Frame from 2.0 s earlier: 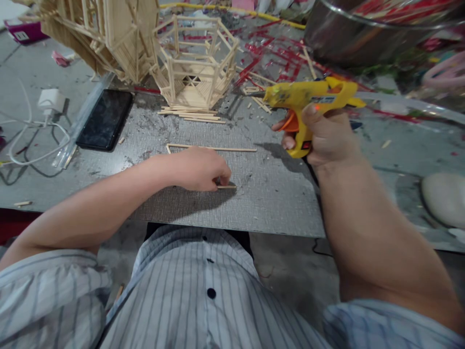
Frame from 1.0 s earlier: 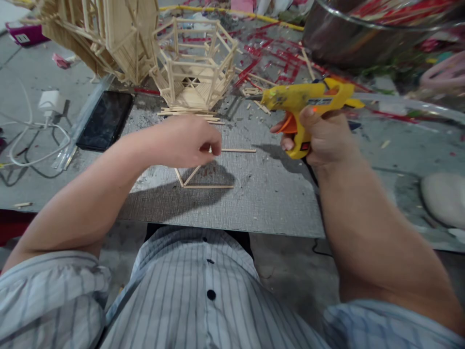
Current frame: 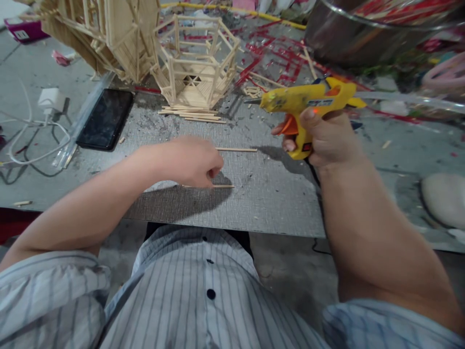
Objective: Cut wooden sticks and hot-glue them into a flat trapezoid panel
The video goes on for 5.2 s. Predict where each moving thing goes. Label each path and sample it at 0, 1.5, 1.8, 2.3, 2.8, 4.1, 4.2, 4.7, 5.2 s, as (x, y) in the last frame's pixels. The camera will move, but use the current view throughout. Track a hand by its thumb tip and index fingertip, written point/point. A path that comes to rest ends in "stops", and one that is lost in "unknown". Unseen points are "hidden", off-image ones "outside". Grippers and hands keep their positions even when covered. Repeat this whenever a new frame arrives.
yellow hot glue gun: (307, 102) (308, 102) (311, 102) (315, 100) (309, 110) (304, 116) stops
short wooden stick: (210, 186) (188, 126) (176, 130) (194, 94) (197, 95) (201, 96) stops
left hand: (206, 182)/(205, 181) (195, 120)/(190, 128) (192, 118)/(184, 129) (201, 102)/(197, 110) (199, 86)/(196, 92) (203, 87)/(201, 91) stops
right hand: (303, 114)/(290, 109) (301, 114)/(288, 115) (306, 110)/(293, 107) (305, 112)/(289, 116) (282, 129)/(278, 129) (274, 137)/(273, 140) stops

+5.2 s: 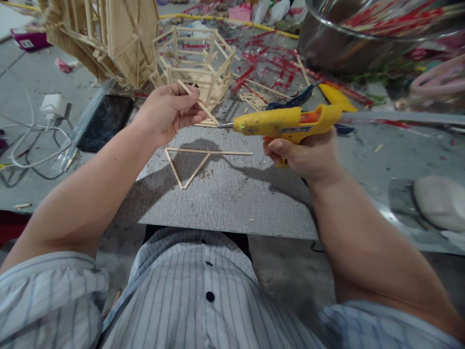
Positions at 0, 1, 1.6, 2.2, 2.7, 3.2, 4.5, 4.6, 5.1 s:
yellow hot glue gun: (288, 124) (289, 122) (324, 102) (337, 136) (322, 143) stops
short wooden stick: (198, 102) (198, 101) (204, 111) (204, 124) (211, 150) (219, 168) (208, 185) stops
left hand: (198, 93)/(197, 98) (197, 93)/(196, 96) (206, 108)/(213, 101) (211, 118)/(210, 116) (219, 146)/(217, 145) (222, 170)/(223, 167) (197, 168)/(195, 172) stops
right hand: (265, 143)/(270, 144) (265, 143)/(271, 143) (304, 95)/(304, 113) (320, 126)/(313, 141) (317, 106)/(314, 110) (233, 159)/(235, 164) (225, 182)/(231, 185) stops

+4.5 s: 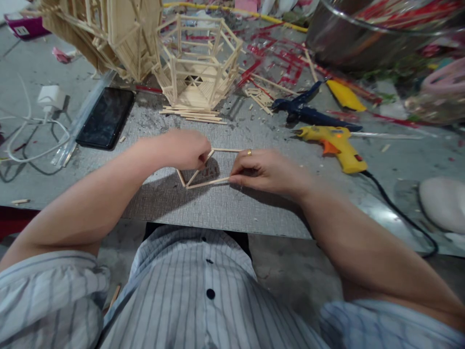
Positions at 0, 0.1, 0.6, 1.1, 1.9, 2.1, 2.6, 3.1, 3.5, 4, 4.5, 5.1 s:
left hand: (200, 165)/(198, 169) (198, 167)/(197, 171) (200, 168)/(197, 172) (199, 168)/(195, 169) (197, 168)/(194, 171) (198, 168)/(196, 170) (197, 168)/(195, 171) (198, 169)/(194, 171) (203, 161)/(194, 166) (202, 147)/(198, 153) (201, 147)/(200, 151) (192, 134)/(196, 138)
right hand: (228, 180)/(234, 183) (229, 180)/(234, 184) (227, 182)/(234, 185) (227, 182)/(236, 186) (226, 180)/(233, 183) (226, 182)/(230, 181) (227, 180)/(230, 182) (226, 180)/(230, 184) (230, 180)/(232, 178) (236, 178)/(233, 180) (235, 187)/(233, 190) (234, 178)/(231, 181)

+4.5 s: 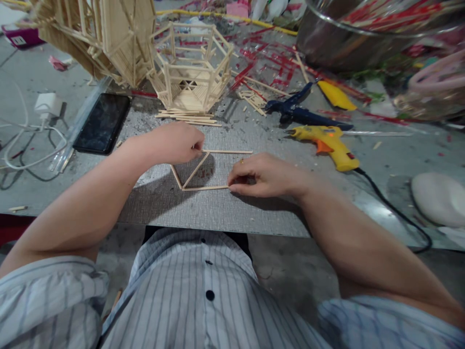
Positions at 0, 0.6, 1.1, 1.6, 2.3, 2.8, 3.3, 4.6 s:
yellow hot glue gun: (326, 141) (326, 141) (326, 141) (326, 141) (326, 141) (326, 141) (326, 141) (346, 120)
short wooden stick: hidden hidden hidden (222, 127) (226, 168) (224, 170) (224, 170) (237, 183)
left hand: (196, 150)/(196, 154) (188, 137)/(192, 142) (177, 126)/(184, 127) (178, 126)/(185, 126) (192, 133)/(198, 133) (192, 133)/(199, 134) (191, 132)/(197, 133) (224, 174)/(220, 182)
right hand: (232, 188)/(230, 191) (229, 179)/(227, 183) (216, 125)/(213, 128) (229, 132)/(226, 135) (234, 176)/(233, 179) (229, 177)/(227, 177) (231, 174)/(230, 174) (349, 144)/(347, 138)

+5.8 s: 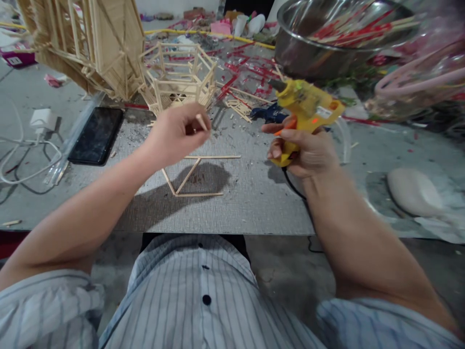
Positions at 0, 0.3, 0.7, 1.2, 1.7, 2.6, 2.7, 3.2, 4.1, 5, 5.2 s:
yellow hot glue gun: (305, 109) (289, 121) (284, 128) (280, 130) stops
short wooden stick: (203, 124) (195, 117) stops
left hand: (203, 133)/(205, 138) (194, 107)/(192, 115) (188, 100)/(186, 116) (191, 105)/(188, 118) (190, 103)/(192, 116) stops
right hand: (273, 138)/(285, 128) (260, 143)/(268, 139) (256, 144)/(265, 142) (251, 147)/(262, 147) (248, 147)/(263, 146) (247, 149)/(261, 147) (247, 150)/(259, 146) (249, 148)/(262, 147) (247, 148)/(262, 147) (249, 149)/(264, 147) (245, 150)/(262, 147)

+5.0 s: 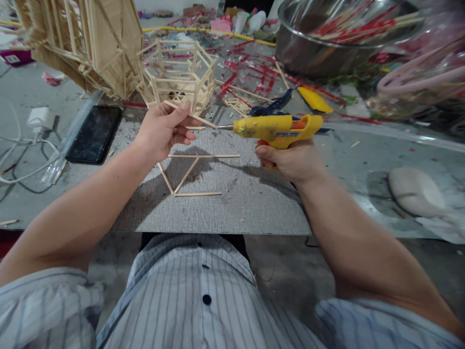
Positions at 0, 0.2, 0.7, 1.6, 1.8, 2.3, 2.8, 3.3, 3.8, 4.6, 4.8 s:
yellow hot glue gun: (278, 130) (276, 130) (316, 115) (307, 144) (311, 141) (316, 145) stops
short wooden stick: (191, 114) (190, 114) (190, 112) (192, 114) (193, 117) (205, 131) (216, 166) (229, 163) (225, 175) (220, 173) (219, 174)
left hand: (190, 101)/(191, 112) (188, 101)/(190, 112) (189, 98)/(190, 110) (193, 97)/(192, 116) (196, 100)/(192, 119) (217, 122)/(198, 134) (214, 145)/(204, 151) (191, 129)/(197, 133) (183, 150)/(186, 154) (186, 154)/(187, 158) (187, 155)/(187, 159)
right hand: (247, 148)/(263, 146) (243, 149)/(260, 146) (308, 120)/(306, 134) (300, 143)/(293, 152) (305, 138)/(299, 150) (259, 115)/(265, 117) (215, 154)/(209, 154) (249, 166)/(250, 169) (238, 182)/(240, 186) (230, 180)/(233, 188) (227, 180)/(230, 186)

